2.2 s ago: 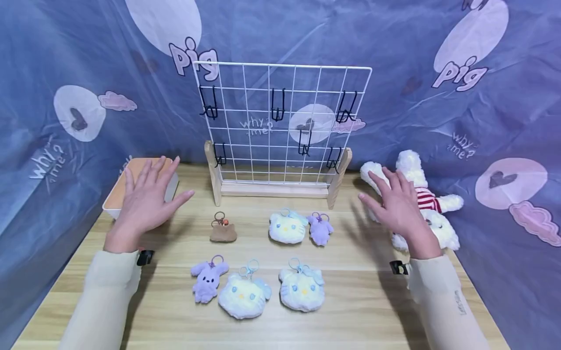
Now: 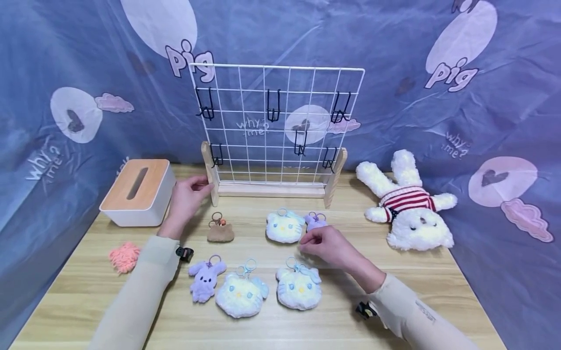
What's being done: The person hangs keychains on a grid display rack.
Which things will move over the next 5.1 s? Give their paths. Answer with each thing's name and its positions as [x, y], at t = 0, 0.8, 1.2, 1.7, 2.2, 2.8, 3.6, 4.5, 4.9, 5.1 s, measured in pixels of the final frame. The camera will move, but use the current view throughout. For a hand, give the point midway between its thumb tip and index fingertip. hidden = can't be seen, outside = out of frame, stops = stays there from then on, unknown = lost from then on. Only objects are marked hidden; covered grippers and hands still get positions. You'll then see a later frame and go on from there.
white plush cat keychain: [298, 289] [298, 289] [298, 289] [299, 289] [299, 289] [299, 288] [297, 284] [305, 248] [319, 230] [322, 220]
right hand: [305, 250] [298, 261] [299, 263] [299, 264] [300, 264] [300, 258] [301, 250] [320, 235] [336, 213] [345, 200]

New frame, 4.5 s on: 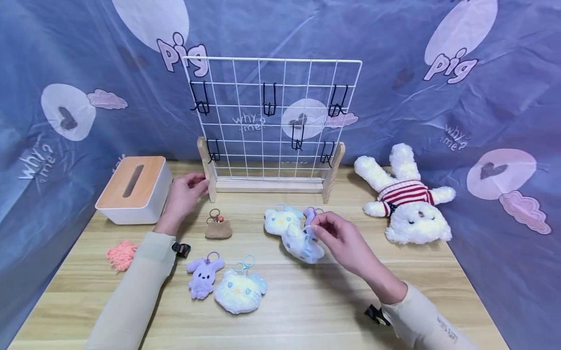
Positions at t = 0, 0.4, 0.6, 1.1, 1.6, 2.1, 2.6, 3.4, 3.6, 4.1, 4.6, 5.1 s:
white plush cat keychain: [302, 244] [317, 226] [320, 216] [327, 198] [327, 192] [323, 190] [319, 188] [315, 182] stops
right hand: [318, 231] [334, 209] [342, 195] [348, 177] [346, 171] [343, 166] [341, 162] [338, 160] [338, 160] [338, 159] [340, 160] [342, 164]

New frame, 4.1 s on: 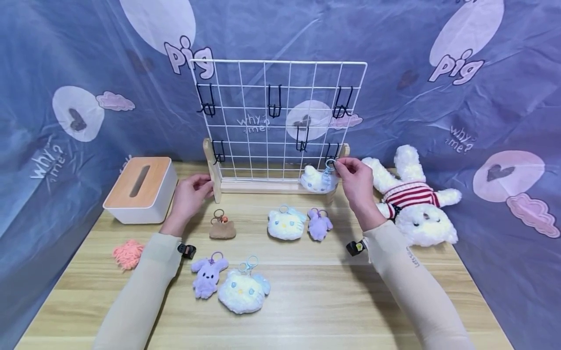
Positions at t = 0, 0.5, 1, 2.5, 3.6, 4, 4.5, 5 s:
right hand: [343, 161] [345, 162] [346, 165] [301, 199] [265, 235] [260, 243] [257, 253] [256, 261]

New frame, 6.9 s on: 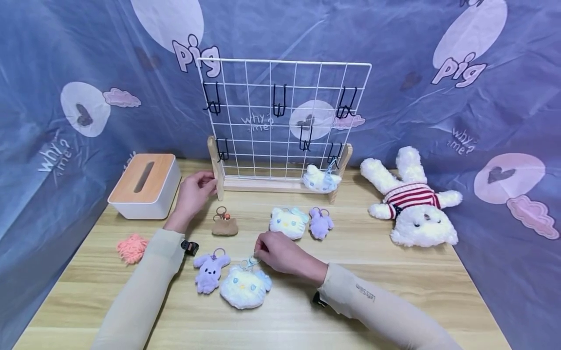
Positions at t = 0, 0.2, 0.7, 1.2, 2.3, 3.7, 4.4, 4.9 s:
white plush cat keychain: [245, 288] [245, 288] [244, 288] [247, 283] [268, 236] [309, 185] [304, 173] [301, 170]
right hand: [260, 255] [260, 255] [258, 255] [261, 248] [275, 218] [321, 158] [319, 146] [316, 143]

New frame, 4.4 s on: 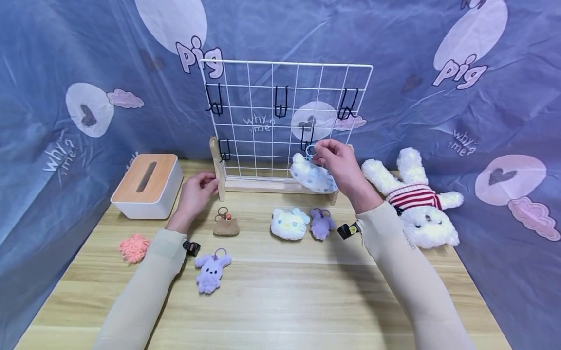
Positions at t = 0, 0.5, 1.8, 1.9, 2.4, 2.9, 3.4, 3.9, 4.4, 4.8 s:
right hand: [321, 147] [317, 144] [317, 143] [318, 143] [319, 139] [309, 141] [289, 157] [251, 199] [235, 225] [227, 242]

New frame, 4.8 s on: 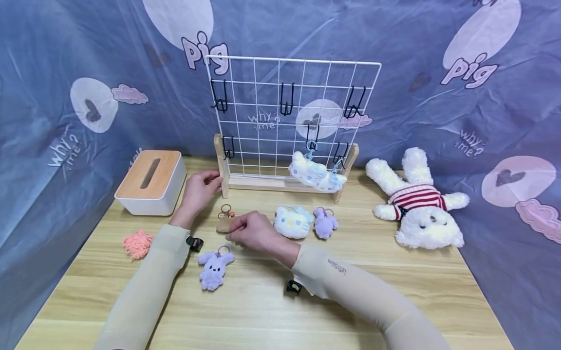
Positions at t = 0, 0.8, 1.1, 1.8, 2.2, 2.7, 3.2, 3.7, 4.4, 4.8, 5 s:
purple plush bunny keychain: [214, 270] [214, 270] [213, 270] [213, 271] [213, 271] [212, 273] [211, 275] [211, 275] [211, 262] [217, 241] [220, 230]
right hand: [230, 239] [227, 252] [228, 253] [228, 255] [229, 256] [230, 253] [227, 254] [221, 255] [218, 243] [221, 224] [224, 213]

